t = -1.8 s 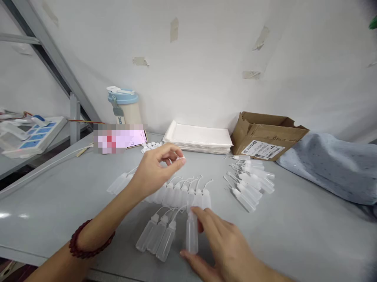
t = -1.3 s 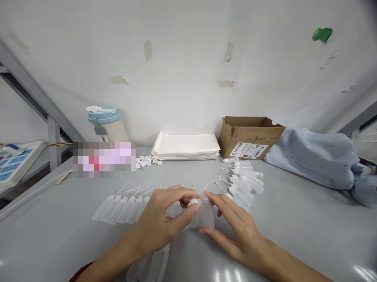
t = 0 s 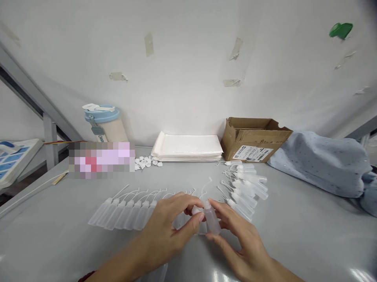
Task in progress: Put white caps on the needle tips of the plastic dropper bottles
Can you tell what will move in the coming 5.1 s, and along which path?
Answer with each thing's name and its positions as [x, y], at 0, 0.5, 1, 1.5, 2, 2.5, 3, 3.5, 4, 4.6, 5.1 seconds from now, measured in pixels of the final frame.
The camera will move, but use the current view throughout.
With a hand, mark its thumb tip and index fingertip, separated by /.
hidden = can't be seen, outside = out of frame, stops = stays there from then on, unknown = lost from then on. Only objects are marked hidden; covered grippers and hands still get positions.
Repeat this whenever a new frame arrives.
translucent dropper bottle: [212, 219] [221, 211] [217, 232] [218, 242] [216, 239] [218, 238] [214, 234] [217, 237] [216, 236] [213, 228] [215, 221]
small white cap: [197, 210] [199, 213] [205, 222] [207, 235] [204, 228] [205, 225] [204, 223] [205, 222] [205, 223] [202, 222] [203, 217]
left hand: [199, 214]/[206, 214] [200, 217]/[202, 209] [208, 228]/[217, 225] [218, 243]/[219, 251] [212, 238]/[224, 229] [216, 236]/[212, 228] [211, 231]/[210, 227] [212, 231]/[210, 223] [211, 233]/[211, 228] [207, 228]/[208, 225] [205, 226]/[204, 222]
right hand: [215, 232]/[210, 203] [219, 216]/[211, 210] [211, 219]/[208, 233] [210, 225]/[213, 243] [207, 226]/[209, 238] [206, 212]/[209, 233] [207, 211]/[210, 235] [207, 213]/[211, 240] [208, 216]/[212, 244] [207, 225]/[205, 234] [212, 209]/[222, 233]

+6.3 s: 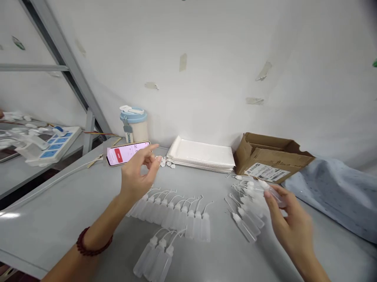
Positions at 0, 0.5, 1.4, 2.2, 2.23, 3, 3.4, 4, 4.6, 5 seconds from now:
translucent dropper bottle: [164, 265] [164, 265] [164, 265] [197, 244] [200, 238] [223, 221] [217, 219] [217, 213] [215, 216] [219, 215]
small white cap: hidden [162, 161] [171, 172] [179, 183] [180, 184] [202, 212] [201, 215] [202, 208] [205, 211] [205, 210]
left hand: [159, 158]/[158, 146] [159, 166]/[163, 163] [171, 173]/[170, 173] [180, 186]/[179, 185] [182, 188]/[180, 187] [203, 218]/[204, 217] [205, 216]/[203, 218] [202, 212]/[206, 209] [204, 212]/[207, 209] [203, 204]/[200, 219]
right hand: [266, 192]/[266, 188] [261, 192]/[259, 189] outside/[166, 248] [187, 259]/[195, 227] [191, 251]/[198, 221] [236, 224]/[211, 209] [229, 217]/[208, 210] [225, 211]/[211, 204] [218, 214]/[209, 207] [221, 218]/[213, 208]

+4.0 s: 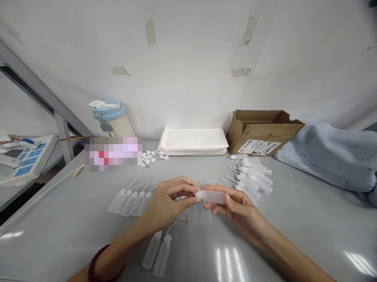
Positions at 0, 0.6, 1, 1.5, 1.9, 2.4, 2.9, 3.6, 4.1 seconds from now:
translucent dropper bottle: [214, 197] [213, 200] [216, 198] [215, 199] [216, 205] [217, 203] [214, 206] [233, 177] [240, 174]
small white cap: [199, 195] [202, 197] [202, 196] [203, 197] [205, 202] [204, 203] [203, 202] [222, 174] [229, 170]
left hand: [199, 199]/[203, 195] [201, 198]/[204, 195] [199, 190]/[198, 205] [201, 200]/[202, 205] [204, 204]/[203, 212] [205, 200]/[202, 217] [204, 203]/[195, 222] [163, 165]/[165, 168] [144, 169]/[158, 162]
right hand: [222, 193]/[207, 189] [215, 197]/[206, 192] [219, 201]/[209, 193] [219, 199]/[209, 196] [217, 201]/[208, 199] [220, 205]/[209, 199] [216, 211]/[206, 200] [230, 183]/[226, 174] [235, 176]/[235, 171]

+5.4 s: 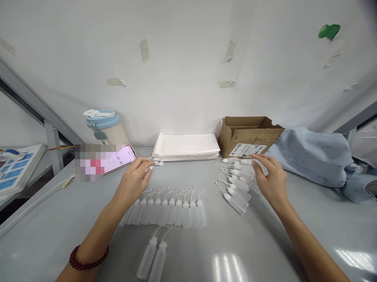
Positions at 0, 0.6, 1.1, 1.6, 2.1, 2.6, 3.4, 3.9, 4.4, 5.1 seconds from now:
translucent dropper bottle: [158, 263] [158, 263] [158, 263] [158, 263] [184, 219] [187, 214] [186, 208] [185, 205] [189, 198] [191, 195]
small white cap: [151, 166] [154, 165] [156, 166] [154, 166] [178, 187] [184, 190] [185, 188] [189, 194] [183, 187] [182, 188]
left hand: [151, 168]/[155, 165] [153, 166]/[158, 163] [154, 168]/[159, 164] [153, 167]/[158, 164] [181, 190]/[182, 180] [187, 190]/[187, 185] [184, 188]/[183, 187] [191, 195]/[189, 194] [185, 186]/[184, 188] [186, 188]/[182, 188]
right hand: [255, 162]/[248, 156] [196, 233]/[186, 235] outside/[163, 248] outside/[162, 251] [181, 230]/[187, 200] [186, 227]/[190, 195] [190, 221]/[187, 194] [194, 209]/[187, 216] [197, 202]/[187, 193] [199, 193]/[190, 184]

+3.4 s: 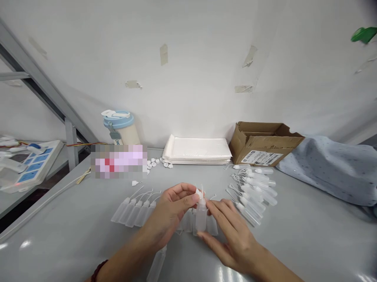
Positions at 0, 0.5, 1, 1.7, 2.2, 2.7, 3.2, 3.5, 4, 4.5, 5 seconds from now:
translucent dropper bottle: [201, 216] [199, 212] [204, 206] [206, 203] [207, 206] [213, 207] [214, 214] [213, 219] [217, 224] [215, 226] [213, 220]
small white cap: [199, 194] [204, 202] [197, 194] [196, 195] [200, 199] [207, 208] [203, 196] [207, 203] [207, 208] [205, 212] [207, 212]
left hand: [199, 195]/[197, 193] [206, 203]/[203, 202] [200, 193]/[197, 194] [201, 195]/[196, 194] [205, 199]/[203, 197] [213, 210]/[208, 209] [204, 196]/[201, 194] [208, 203]/[206, 202] [206, 208]/[205, 202] [205, 212]/[205, 208] [207, 206]/[204, 211]
right hand: [204, 230]/[203, 202] [208, 218]/[202, 225] [213, 211]/[203, 201] [214, 202]/[204, 191] [214, 204]/[201, 193] [213, 208]/[199, 193] [214, 206]/[206, 220] [210, 207]/[210, 225] [213, 206]/[208, 221] [211, 209]/[205, 218] [210, 217]/[204, 211]

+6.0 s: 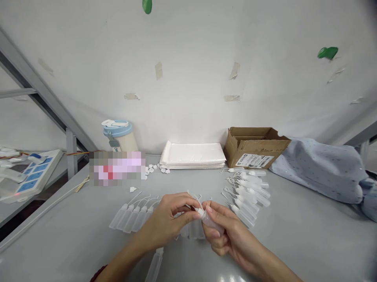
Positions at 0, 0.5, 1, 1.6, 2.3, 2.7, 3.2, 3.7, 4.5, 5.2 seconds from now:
translucent dropper bottle: [213, 222] [207, 217] [210, 214] [211, 210] [212, 207] [210, 208] [257, 171] [253, 173] stops
translucent dropper bottle: [155, 266] [155, 266] [155, 266] [155, 266] [155, 266] [155, 266] [155, 266] [155, 266] [155, 266] [205, 206]
small white cap: [201, 212] [198, 211] [198, 215] [201, 215] [201, 209] [199, 211] [246, 167] [242, 172] stops
small white cap: [133, 189] [133, 189] [133, 189] [133, 189] [133, 189] [133, 189] hidden hidden [151, 178] [184, 196]
left hand: [202, 212]/[204, 215] [198, 208]/[198, 214] [200, 213]/[194, 233] [205, 217]/[203, 243] [201, 215]/[201, 219] [199, 214]/[194, 224] [147, 180]/[151, 179] unknown
right hand: [206, 204]/[207, 216] [205, 208]/[203, 212] [213, 215]/[205, 208] [218, 209]/[208, 209] [215, 204]/[209, 206] [211, 205]/[209, 211] [253, 170]/[254, 169] [268, 172]/[270, 170] outside/[150, 247] [202, 216]/[204, 198]

